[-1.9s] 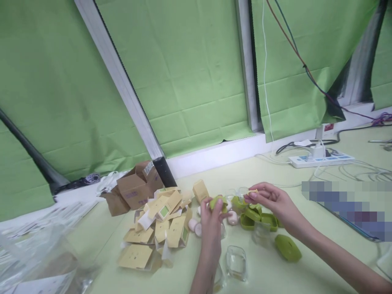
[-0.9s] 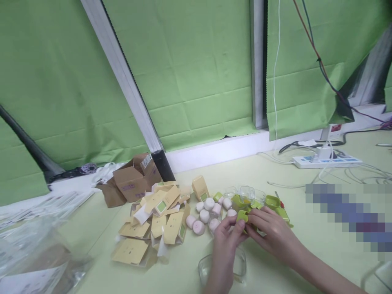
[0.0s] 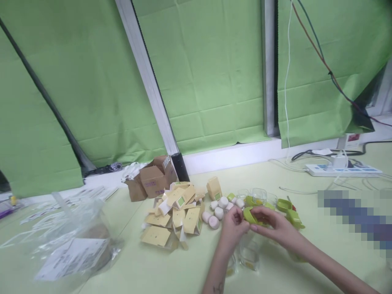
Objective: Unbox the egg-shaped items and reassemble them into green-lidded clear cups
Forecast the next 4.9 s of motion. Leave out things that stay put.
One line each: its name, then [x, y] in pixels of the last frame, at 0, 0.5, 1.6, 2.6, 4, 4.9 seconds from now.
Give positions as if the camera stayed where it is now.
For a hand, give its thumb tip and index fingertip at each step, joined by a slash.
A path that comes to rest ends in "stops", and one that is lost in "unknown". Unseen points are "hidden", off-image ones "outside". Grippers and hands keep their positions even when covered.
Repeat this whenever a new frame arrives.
green cup lid: [252, 216] [250, 216] [232, 236] stops
green cup lid: [232, 198] [232, 198] hidden [239, 180] [260, 231] [259, 231]
small yellow loop: [243, 210] [241, 215] hidden hidden [231, 224] [231, 224]
red-handled screwdriver: [293, 206] [293, 206] [302, 208] [286, 192] [273, 230] [270, 236]
right hand: [252, 223]/[249, 215] [254, 228]/[260, 233] [291, 199]/[290, 193] [290, 195]/[287, 197] [267, 221]/[279, 239] [271, 225]/[284, 247]

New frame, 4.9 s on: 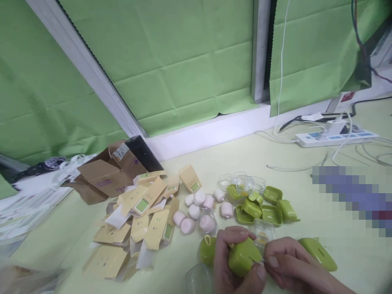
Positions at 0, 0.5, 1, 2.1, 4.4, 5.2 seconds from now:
green cup lid: [208, 251] [208, 251] [208, 251] [208, 251] [212, 256] [190, 228]
green cup lid: [244, 257] [261, 226] [259, 209] [260, 237] hidden hidden
red-handled screwdriver: [260, 263] [292, 225] hidden [296, 243] hidden hidden
pale pink egg-shaped item: hidden [261, 246] [256, 223] [255, 262] hidden hidden
left hand: [262, 267]/[242, 243] [270, 254]/[239, 203] [266, 235]/[240, 205] [262, 235]/[265, 233] [213, 251]/[203, 239] [176, 230]/[183, 222]
right hand: [264, 255]/[280, 279] [262, 235]/[252, 211] [260, 209]/[258, 218] [268, 226]/[272, 232] [215, 241]/[215, 248] unknown

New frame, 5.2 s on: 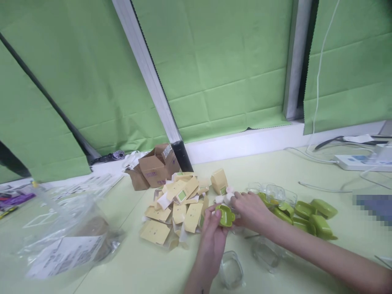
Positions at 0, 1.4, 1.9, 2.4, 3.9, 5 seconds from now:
green cup lid: [225, 216] [222, 200] [243, 219] [241, 226] [244, 232] [252, 230]
pink egg-shaped item: hidden [251, 209] [247, 210] [246, 215] [254, 231] [243, 230]
left hand: [218, 211]/[222, 208] [221, 198]/[217, 193] [237, 209]/[242, 203] [237, 206]/[253, 209] [242, 225]/[245, 222] [240, 255]/[227, 232]

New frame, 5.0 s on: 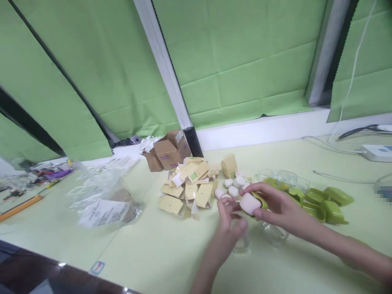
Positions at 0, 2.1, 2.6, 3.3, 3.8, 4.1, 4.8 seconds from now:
green cup lid: [259, 202] [228, 146] [228, 150] hidden hidden hidden hidden
pink egg-shaped item: [250, 204] [225, 151] [225, 155] hidden hidden hidden hidden
clear plastic cup: [240, 241] [223, 152] [224, 157] hidden hidden hidden hidden
small yellow carton: [229, 166] [229, 165] [230, 167] [233, 166] [231, 167] [231, 167] [237, 158]
left hand: [246, 223]/[235, 206] [228, 172]/[224, 163] [228, 173]/[223, 164] [229, 172]/[224, 160] [228, 168]/[223, 156] [229, 168]/[228, 161] [222, 156]/[220, 145]
right hand: [251, 215]/[243, 198] [223, 149]/[220, 149] [226, 155]/[223, 153] [232, 159]/[230, 157] [230, 158]/[228, 158] [229, 160]/[228, 159] [238, 156]/[237, 153]

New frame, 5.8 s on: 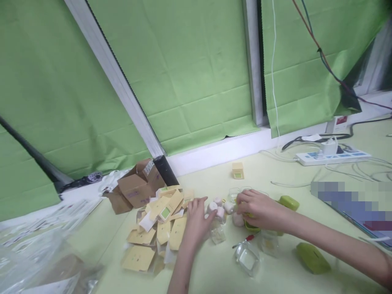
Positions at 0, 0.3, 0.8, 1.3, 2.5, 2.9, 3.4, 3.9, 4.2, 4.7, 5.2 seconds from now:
green cup lid: hidden [243, 204] [242, 200] [214, 209] [231, 210] [232, 211] [238, 219] [241, 226] [228, 212] [207, 208] [226, 225]
white egg-shaped item: hidden hidden hidden hidden hidden hidden [227, 204] [227, 204] [223, 201] [218, 197] [232, 219]
clear plastic cup: hidden [247, 194] [260, 180] hidden hidden hidden hidden hidden hidden hidden hidden
left hand: [215, 211]/[209, 201] [228, 208]/[225, 195] [246, 206]/[240, 195] [214, 212]/[212, 202] [230, 216]/[231, 209] [234, 219]/[234, 208] [237, 219]/[235, 220] [235, 222]/[231, 227] [217, 216]/[220, 204] [204, 213]/[201, 200] [219, 213]/[228, 209]
right hand: [246, 213]/[241, 219] [255, 189]/[251, 193] [254, 183]/[253, 177] [237, 205]/[235, 201] [235, 208]/[234, 215] [235, 212]/[236, 222] [239, 215]/[241, 226] [246, 230]/[227, 220] [233, 221]/[220, 201] [216, 197]/[213, 194] [235, 225]/[222, 213]

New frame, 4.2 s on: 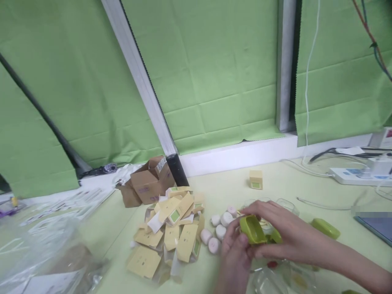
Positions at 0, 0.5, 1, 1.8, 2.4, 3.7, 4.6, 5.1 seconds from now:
green cup lid: [252, 229] [224, 219] [248, 245] [259, 252] [258, 259] [268, 256] outside outside
white egg-shaped item: [243, 213] [235, 206] [254, 238] [266, 247] [265, 252] [259, 254] hidden hidden
clear plastic cup: [269, 283] [269, 283] [269, 283] [269, 283] [269, 283] [269, 283] outside hidden
left hand: [238, 231]/[239, 216] [221, 225]/[216, 208] [238, 227]/[250, 224] [254, 234]/[267, 231] [255, 243]/[268, 237] [234, 232]/[253, 234] outside/[260, 287] [217, 240]/[214, 224]
right hand: [258, 242]/[242, 214] [233, 207]/[230, 202] [259, 246]/[243, 229] [265, 253]/[249, 240] [264, 262]/[242, 250] [271, 272]/[254, 238] outside/[257, 290] outside/[257, 291]

